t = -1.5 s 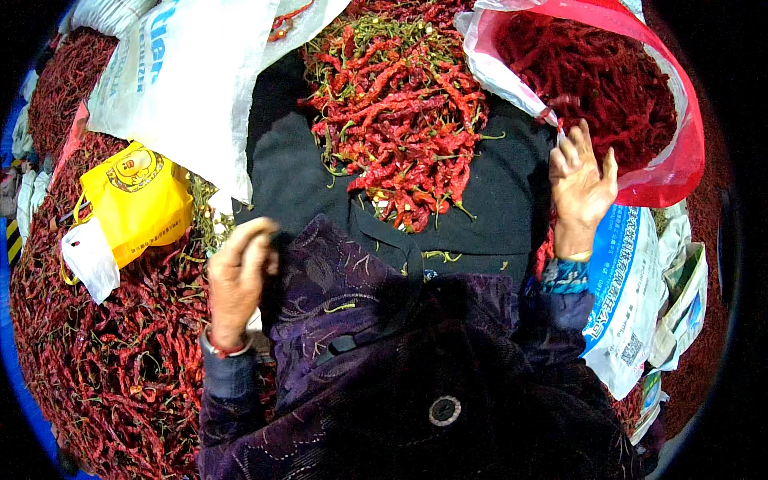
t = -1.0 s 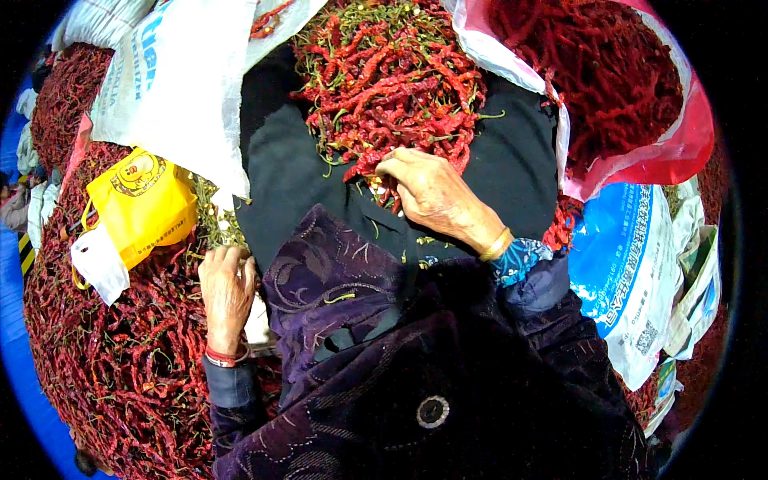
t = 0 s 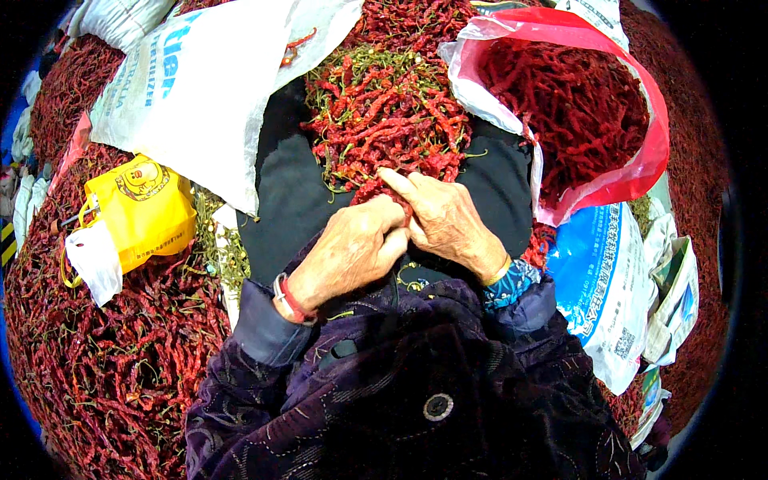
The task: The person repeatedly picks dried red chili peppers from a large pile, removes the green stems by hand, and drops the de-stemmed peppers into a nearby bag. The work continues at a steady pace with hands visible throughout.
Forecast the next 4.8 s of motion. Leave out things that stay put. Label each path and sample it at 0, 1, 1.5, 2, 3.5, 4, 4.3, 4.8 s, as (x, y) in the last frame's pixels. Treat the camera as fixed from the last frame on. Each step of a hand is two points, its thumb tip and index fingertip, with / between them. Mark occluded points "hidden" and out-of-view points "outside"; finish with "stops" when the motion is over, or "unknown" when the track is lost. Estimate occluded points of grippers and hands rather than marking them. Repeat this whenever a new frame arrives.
bunch of dried red chilies: (402, 206) (427, 188) (397, 266) (454, 208) (411, 206) (421, 188) (438, 171) (384, 185)
left hand: (403, 233)/(401, 225) (398, 226)/(398, 225) (397, 248)/(401, 244) (347, 188)/(360, 170) (394, 267)/(399, 273) (263, 253)/(252, 237) (314, 175)/(310, 155) (374, 209)/(375, 222)
right hand: (404, 210)/(389, 173) (410, 211)/(400, 215) (389, 243)/(381, 235) (439, 191)/(427, 215) (394, 199)/(385, 205) (415, 177)/(407, 179) (411, 178)/(404, 186) (367, 189)/(353, 183)

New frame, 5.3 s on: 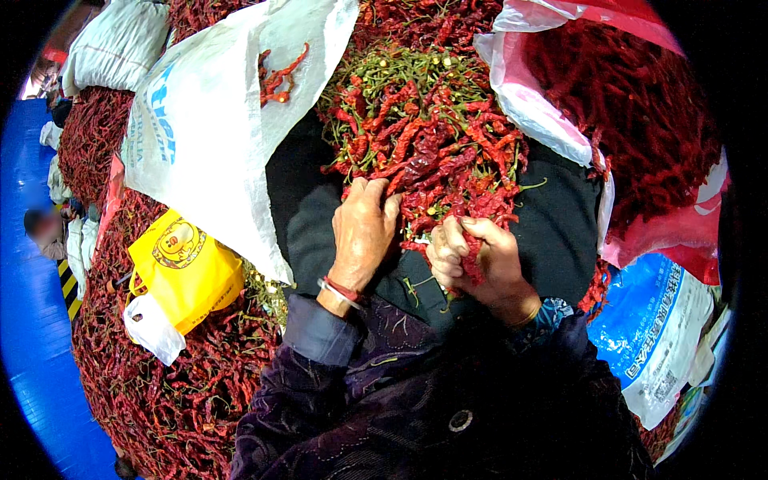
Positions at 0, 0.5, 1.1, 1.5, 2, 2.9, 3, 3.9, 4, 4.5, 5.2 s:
bunch of dried red chilies: (472, 252) (508, 223) (496, 238) (479, 255) (496, 278) (440, 245) (453, 250) (462, 307) (470, 281) (456, 264) hidden
left hand: (390, 197)/(383, 185) (356, 251)/(359, 255) (407, 287)/(406, 256) (440, 295)/(445, 295) (317, 328)/(307, 346) (421, 258)/(413, 236) (431, 266)/(424, 243) (426, 314)/(428, 315) (438, 325)/(441, 324) (454, 383)/(471, 371) (330, 313)/(336, 308)
right hand: (470, 217)/(461, 250) (484, 246)/(462, 235) (488, 234)/(458, 243) (469, 253)/(444, 259) (462, 283)/(447, 299) (463, 247)/(440, 200) (455, 246)/(436, 210) (439, 321)/(427, 287) (441, 317)/(441, 301) (447, 284)/(429, 295) (551, 162)/(538, 165)

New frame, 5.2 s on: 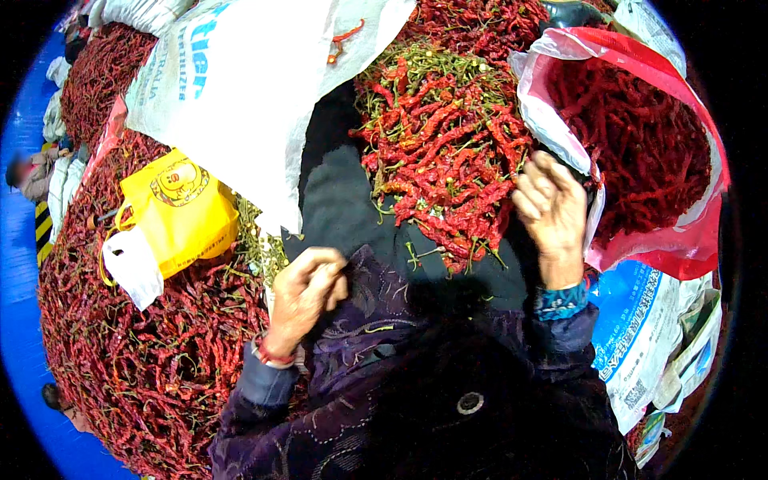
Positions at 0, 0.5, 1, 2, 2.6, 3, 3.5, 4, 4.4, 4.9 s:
small chili piece with stem: hidden hidden (419, 196) (434, 254) (435, 263) (464, 225) hidden hidden hidden hidden
bunch of dried red chilies: hidden hidden hidden hidden hidden hidden hidden hidden (496, 139) (513, 258)
left hand: (337, 266)/(342, 264) (388, 201)/(388, 181) (423, 201)/(424, 200) (428, 268)/(432, 258) (429, 275)/(427, 277) (424, 309)/(424, 306) (355, 228)/(368, 206) (485, 138)/(513, 126) (459, 139)/(473, 123) (466, 267)/(471, 250)
right hand: (557, 161)/(547, 160) (456, 183)/(436, 193) (427, 197)/(406, 184) (439, 253)/(438, 244) (435, 259)/(423, 250) (468, 218)/(456, 204) (566, 212)/(565, 212) (554, 202)/(543, 178) (518, 202)/(495, 182) (490, 253)/(483, 248)

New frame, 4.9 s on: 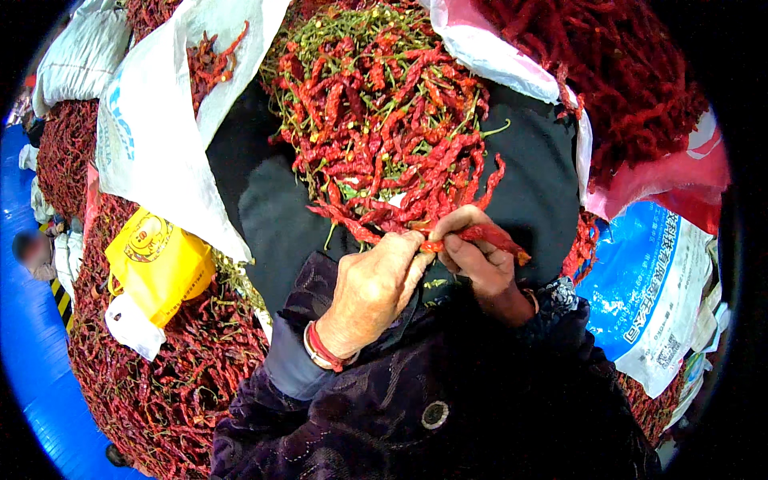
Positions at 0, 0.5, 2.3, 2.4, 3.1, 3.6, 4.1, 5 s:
bunch of dried red chilies: (480, 238) (493, 198) (413, 209) (414, 212) (415, 185) (438, 98) (445, 80) (433, 131)
left hand: (424, 260)/(424, 239) (402, 311)/(399, 305) (395, 234)/(403, 229) (393, 233)/(401, 230) (400, 253)/(403, 248) (388, 257)/(400, 238) (324, 101)/(306, 83) (295, 150)/(281, 153)
right hand: (446, 240)/(436, 236) (487, 187)/(468, 198) (391, 224)/(393, 208) (390, 226)/(393, 204) (402, 223)/(396, 213) (402, 137)/(400, 135) (415, 99)/(426, 126) (399, 125)/(365, 129)

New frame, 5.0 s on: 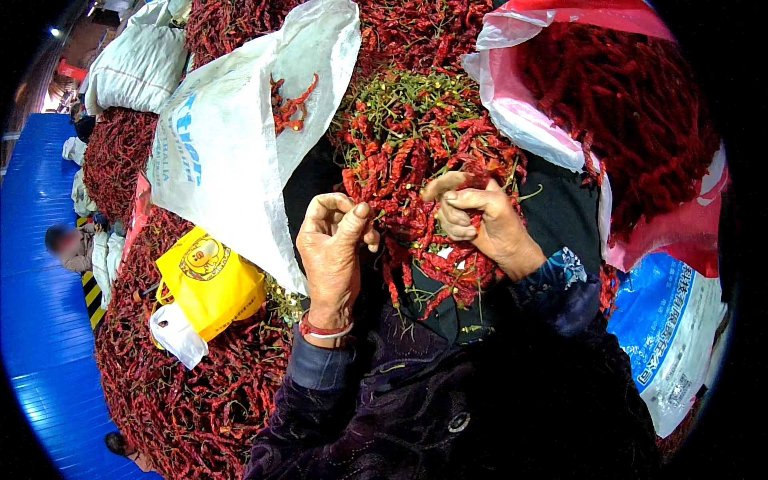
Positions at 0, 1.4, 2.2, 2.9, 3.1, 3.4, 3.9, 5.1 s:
white woven sack with blue lettering: (242, 144) (242, 144) (242, 144) (242, 144) (242, 144) (242, 144) (242, 144) (218, 168)
bunch of dried red chilies: (478, 198) (479, 189) (437, 251) (462, 103) (305, 97) (353, 99) (475, 87) hidden
left hand: (364, 206)/(351, 207) (399, 188)/(387, 181) (389, 238)/(413, 256) (431, 269)/(440, 279) (436, 272)/(443, 282) (435, 273)/(442, 284) (410, 262)/(394, 242) (96, 235)/(88, 209)
right hand: (451, 192)/(422, 193) (474, 173)/(459, 172) (432, 228)/(404, 183) (455, 71)/(434, 78) (297, 64)/(282, 82) (325, 74)/(308, 89) (468, 104)/(450, 89) (335, 170)/(334, 186)

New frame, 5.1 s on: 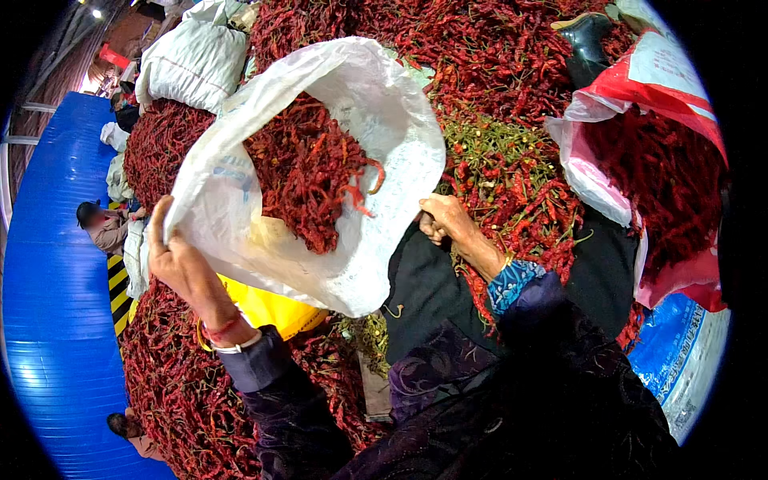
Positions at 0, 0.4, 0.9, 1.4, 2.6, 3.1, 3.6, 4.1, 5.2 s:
white woven sack with blue lettering: (306, 180) (331, 169) stops
bunch of dark red chilies: hidden hidden hidden (478, 190) hidden (518, 252) (502, 252) (511, 252) (574, 222)
left hand: (170, 229)/(164, 200) (257, 216)/(246, 183) (492, 197)/(504, 176) (485, 227)/(488, 229) (445, 191)/(444, 195) (454, 222)/(452, 218) (484, 289)/(480, 281) (499, 300)/(501, 306) (469, 245)/(457, 227)
right hand: (425, 200)/(421, 215) (450, 256)/(433, 262) (506, 289)/(499, 311) (532, 228)/(508, 219) (534, 226)/(519, 244) (501, 268)/(476, 269) (498, 258)/(499, 270) (499, 269)/(495, 273) (549, 229)/(530, 227)

